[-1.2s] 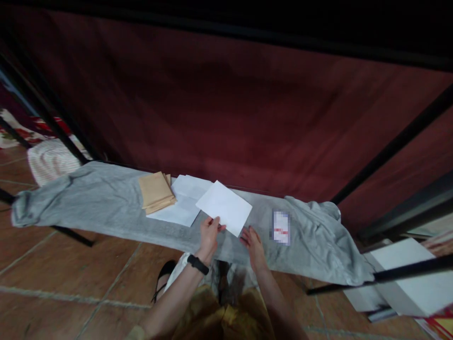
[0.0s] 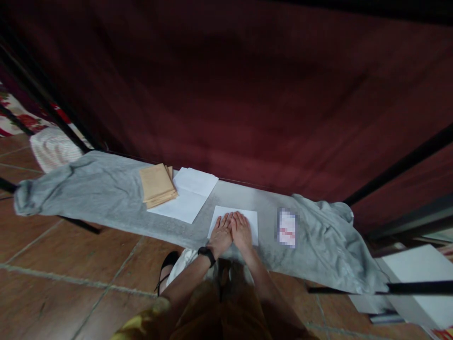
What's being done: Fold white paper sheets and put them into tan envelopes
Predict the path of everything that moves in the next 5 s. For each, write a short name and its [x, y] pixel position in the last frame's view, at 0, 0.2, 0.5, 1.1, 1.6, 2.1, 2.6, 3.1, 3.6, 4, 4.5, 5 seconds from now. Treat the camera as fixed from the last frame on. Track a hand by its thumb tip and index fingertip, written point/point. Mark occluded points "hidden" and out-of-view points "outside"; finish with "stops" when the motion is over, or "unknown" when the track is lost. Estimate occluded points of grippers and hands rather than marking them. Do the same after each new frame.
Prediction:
left hand: [231, 231]/[237, 218] [229, 225]/[230, 214] [223, 220]/[221, 210] [232, 222]/[230, 210] [230, 222]/[229, 211] [223, 222]/[219, 211] [240, 229]/[238, 218] [228, 228]/[225, 216] [227, 229]/[225, 216] [225, 228]/[222, 215] [221, 226]/[216, 215] [238, 231]/[237, 219]
right hand: [233, 221]/[233, 214] [237, 222]/[239, 213] [246, 223]/[252, 213] [246, 222]/[252, 213] [234, 221]/[238, 212] [247, 225]/[254, 215] [248, 226]/[254, 215] [246, 225]/[253, 216] [235, 227]/[238, 216] [243, 229]/[248, 218] [247, 233]/[254, 221] [247, 232]/[253, 221]

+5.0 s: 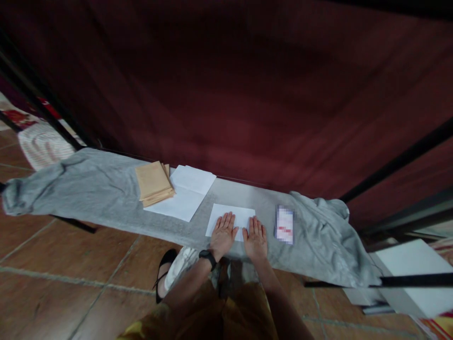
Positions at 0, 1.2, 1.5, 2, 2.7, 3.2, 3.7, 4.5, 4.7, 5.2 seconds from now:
left hand: [236, 229]/[235, 216] [225, 227]/[220, 214] [231, 222]/[227, 212] [228, 216]/[224, 205] [224, 218]/[221, 206] [225, 218]/[221, 206] [227, 219]/[221, 206] [223, 223]/[221, 211] [223, 228]/[220, 216] [228, 234]/[229, 222]
right hand: [245, 230]/[251, 219] [241, 234]/[246, 222] [241, 235]/[246, 222] [242, 235]/[246, 222] [229, 214]/[230, 205] [236, 216]/[240, 206] [243, 222]/[248, 212] [248, 233]/[253, 221] stops

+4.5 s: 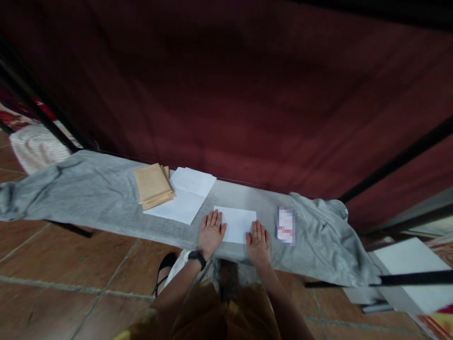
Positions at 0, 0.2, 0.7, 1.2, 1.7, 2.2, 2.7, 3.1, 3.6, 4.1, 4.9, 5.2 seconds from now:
left hand: [225, 225]/[222, 214] [224, 230]/[221, 218] [230, 236]/[231, 224] [227, 236]/[228, 223] [225, 236]/[222, 222] [218, 234]/[216, 222] [216, 233]/[217, 223] [216, 222]/[213, 220] [217, 221]/[213, 221] [218, 224]/[214, 224] [223, 218]/[228, 222] [233, 229]/[230, 221]
right hand: [250, 235]/[254, 222] [250, 235]/[255, 223] [250, 235]/[255, 223] [249, 235]/[254, 223] [245, 239]/[246, 227] [251, 241]/[253, 228] [251, 241]/[253, 228] [250, 241]/[253, 228] [250, 241]/[253, 228] [250, 241]/[253, 228] [238, 249]/[236, 235] [242, 247]/[240, 235]

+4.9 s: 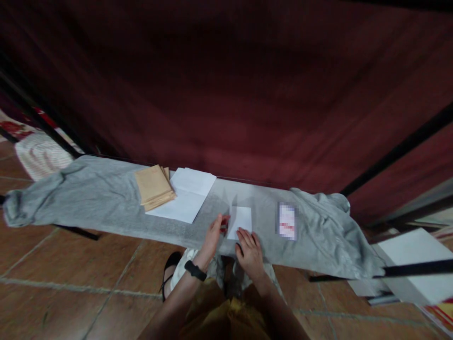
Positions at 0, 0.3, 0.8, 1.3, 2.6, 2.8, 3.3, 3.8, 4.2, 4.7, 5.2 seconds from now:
folded white paper sheet: [239, 221] [239, 220] [225, 213] [233, 218] stops
left hand: [222, 216]/[228, 220] [234, 226]/[230, 218] [234, 224]/[229, 223] unknown
right hand: [239, 246]/[236, 232] [243, 243]/[241, 232] [253, 236]/[258, 223] [242, 230]/[236, 223] [242, 229]/[241, 218] [246, 230]/[244, 219] [248, 231]/[246, 220] [248, 228]/[246, 217] [235, 221]/[236, 211] [241, 223]/[245, 212] [244, 227]/[248, 216]

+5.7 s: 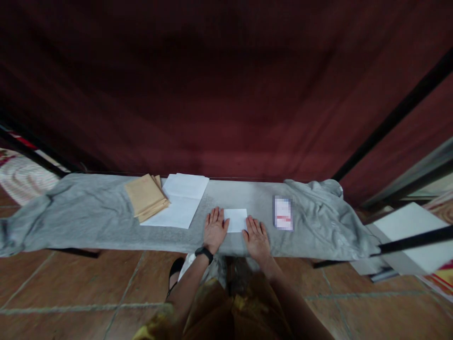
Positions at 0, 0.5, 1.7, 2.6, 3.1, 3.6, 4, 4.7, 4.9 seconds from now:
left hand: [227, 220]/[223, 211] [245, 228]/[243, 216] [224, 232]/[232, 228] [219, 222]/[219, 207] [230, 226]/[232, 214] [227, 225]/[223, 213] [228, 225]/[222, 213] [231, 231]/[227, 216] [231, 231]/[227, 217]
right hand: [245, 232]/[246, 220] [250, 235]/[245, 226] [245, 233]/[239, 224] [251, 222]/[252, 214] [236, 224]/[233, 215] [239, 226]/[241, 214] [242, 226]/[245, 214] [239, 222]/[240, 213] [234, 225]/[234, 214]

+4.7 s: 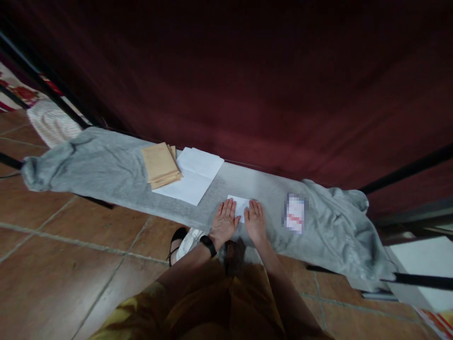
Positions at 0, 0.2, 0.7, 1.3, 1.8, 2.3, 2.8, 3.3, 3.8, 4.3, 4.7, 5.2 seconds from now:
left hand: [238, 218]/[236, 203] [238, 218]/[236, 203] [239, 218]/[236, 204] [237, 217]/[235, 204] [233, 209]/[230, 198] [241, 210]/[238, 198] [235, 209]/[236, 197] stops

